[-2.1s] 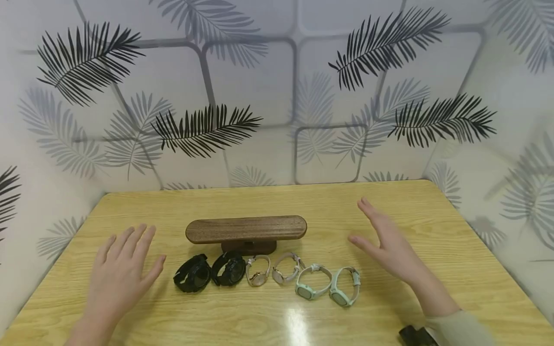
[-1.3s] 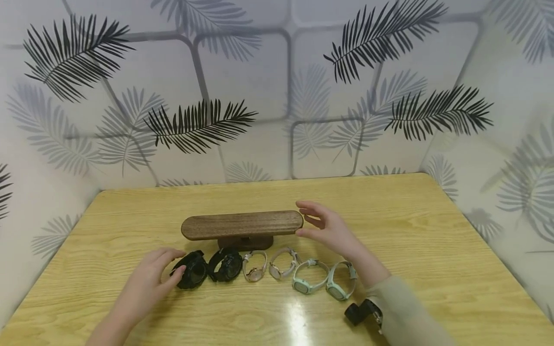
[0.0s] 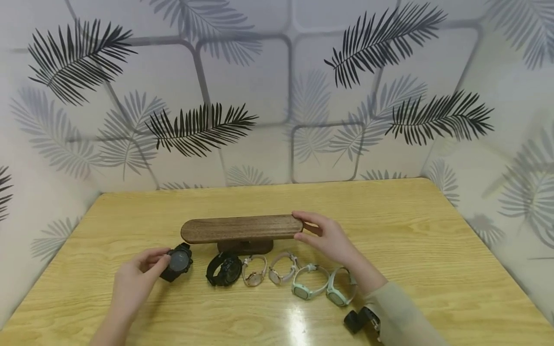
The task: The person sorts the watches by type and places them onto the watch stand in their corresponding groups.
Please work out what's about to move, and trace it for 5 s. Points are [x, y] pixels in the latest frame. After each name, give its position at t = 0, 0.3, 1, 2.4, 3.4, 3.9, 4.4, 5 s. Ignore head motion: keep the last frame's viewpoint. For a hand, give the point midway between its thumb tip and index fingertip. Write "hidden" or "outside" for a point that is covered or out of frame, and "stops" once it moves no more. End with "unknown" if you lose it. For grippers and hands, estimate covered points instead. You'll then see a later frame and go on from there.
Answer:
black sports watch: [177, 261] [162, 250] [184, 232] [228, 228] stops
black sports watch: [224, 269] [224, 269] [224, 269] [224, 269] [226, 270] [228, 271] [215, 276] [173, 257]
left hand: [181, 244] [165, 235] [185, 226] [226, 220] [235, 255] [241, 258] [229, 259] [188, 238]

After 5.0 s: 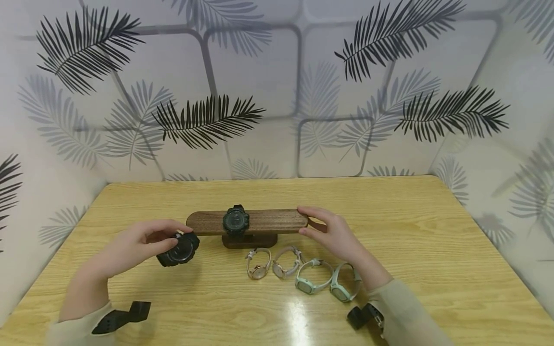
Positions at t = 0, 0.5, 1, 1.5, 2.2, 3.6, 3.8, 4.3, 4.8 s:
black sports watch: [179, 249] [172, 222] [183, 221] [190, 222] [202, 223] [211, 223] stops
left hand: [194, 230] [182, 208] [190, 208] [198, 216] [207, 218] [204, 215] stops
right hand: [298, 216] [298, 216] [298, 217] [298, 217] [298, 217] [298, 217] [298, 216] [297, 223] [276, 260]

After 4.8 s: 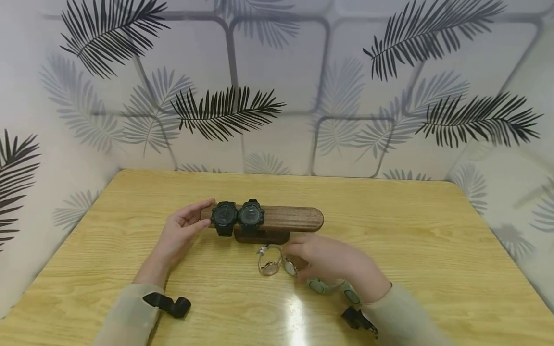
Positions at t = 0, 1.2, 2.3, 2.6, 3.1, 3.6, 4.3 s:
round white-faced watch with pale strap: [291, 266] [282, 256] [307, 218] [308, 218] [313, 217] [307, 217] [299, 217]
right hand: [289, 258] [285, 251] [307, 218] [307, 218] [309, 218] [301, 220] [299, 215]

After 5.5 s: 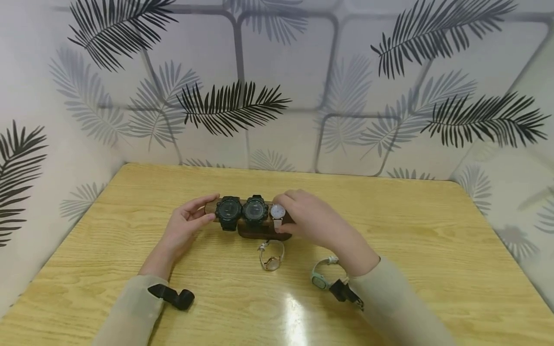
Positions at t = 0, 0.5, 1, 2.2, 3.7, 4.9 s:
small rose-gold watch with pale strap: [272, 258] [272, 258] [268, 260] [298, 220] [318, 213] [299, 213]
right hand: [276, 215] [268, 253] [272, 259] [298, 215] [317, 213] [299, 214]

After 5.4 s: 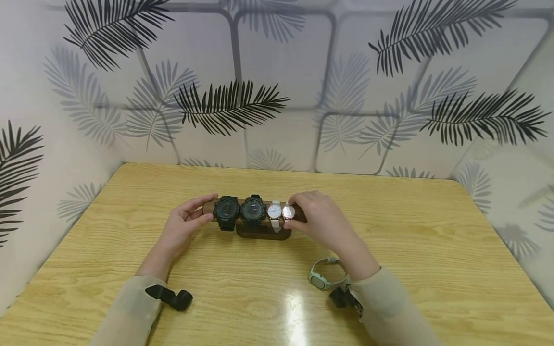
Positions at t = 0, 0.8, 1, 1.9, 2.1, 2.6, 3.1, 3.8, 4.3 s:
mint green square watch: [325, 275] [325, 275] [325, 275] [325, 275] [322, 278] [318, 259] [341, 229] [323, 214] [322, 215]
right hand: [288, 212] [287, 212] [290, 214] [307, 266] [307, 271] [310, 251] [329, 218] [321, 204] [320, 212]

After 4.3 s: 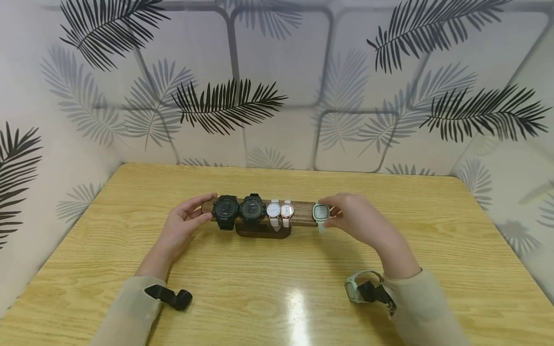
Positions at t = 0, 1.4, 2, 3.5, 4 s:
mint green square watch: [321, 213] [303, 214] stops
mint green square watch: [361, 287] [361, 287] [361, 287] [323, 214] [320, 212]
right hand: [319, 210] [303, 212] [330, 259] [323, 207] [319, 204]

